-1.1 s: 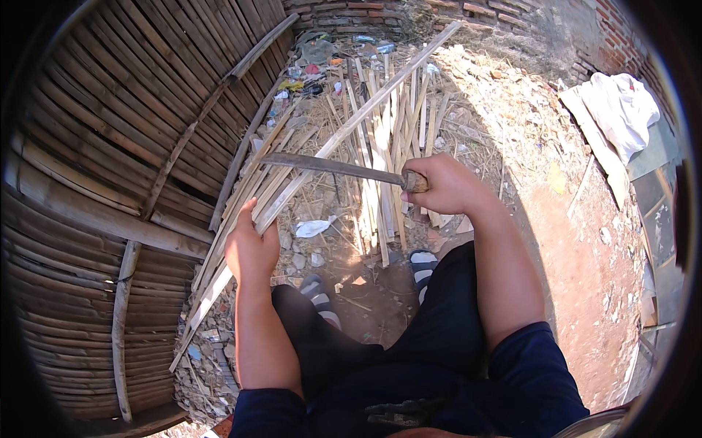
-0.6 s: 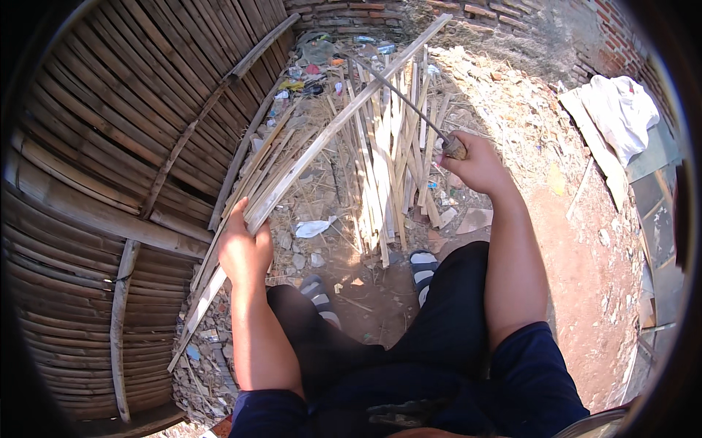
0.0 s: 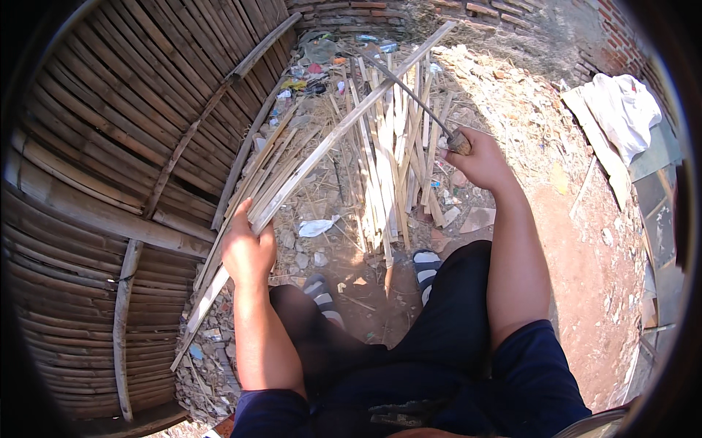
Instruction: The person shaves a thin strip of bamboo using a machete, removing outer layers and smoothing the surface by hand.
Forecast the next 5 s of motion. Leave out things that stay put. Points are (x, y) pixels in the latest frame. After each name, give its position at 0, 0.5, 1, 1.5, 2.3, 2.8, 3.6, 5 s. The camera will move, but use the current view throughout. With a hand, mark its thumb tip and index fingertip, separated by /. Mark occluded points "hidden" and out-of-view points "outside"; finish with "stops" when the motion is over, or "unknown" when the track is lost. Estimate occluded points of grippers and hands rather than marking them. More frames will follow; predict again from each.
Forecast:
machete with wooden handle: (417, 101) (358, 148) (340, 187) (403, 104) (372, 143) (420, 98) (421, 93) (426, 91)
left hand: (267, 219)/(248, 201) (266, 221)/(247, 202) (270, 220)/(251, 202) (270, 220)/(251, 202) (270, 221)/(249, 202) (263, 220)/(243, 201) (272, 224)/(245, 194) (257, 225)/(235, 195)
right hand: (440, 157)/(448, 145) (418, 183)/(423, 167) (406, 205)/(409, 187) (435, 162)/(445, 148) (422, 182)/(428, 164) (440, 157)/(449, 148) stops

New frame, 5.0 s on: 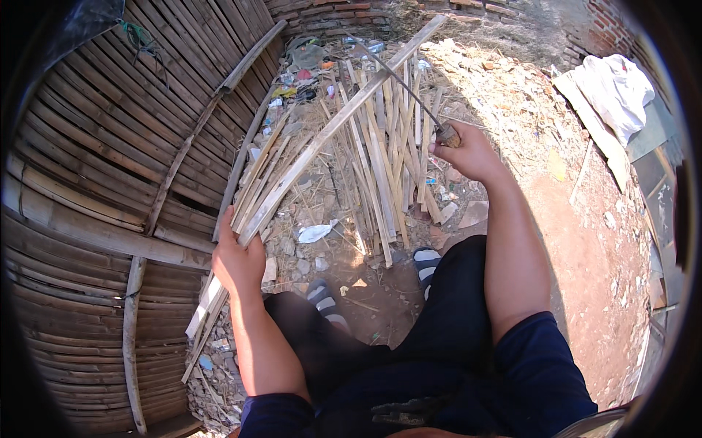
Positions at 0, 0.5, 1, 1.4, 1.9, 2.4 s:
machete with wooden handle: (408, 90) (361, 115) (327, 162) (322, 186) (362, 125) (416, 79)
long thin bamboo strip: (310, 151) (324, 165) (329, 158) (328, 170) (323, 157) (322, 164)
left hand: (253, 236)/(229, 208) (261, 238)/(239, 206) (266, 237)/(242, 206) (271, 233)/(248, 204) (261, 234)/(240, 207) (258, 235)/(239, 208)
right hand: (427, 152)/(436, 141) (410, 169)/(416, 158) (394, 190)/(398, 173) (390, 206)/(392, 184) (411, 174)/(415, 158) (433, 143)/(445, 126)

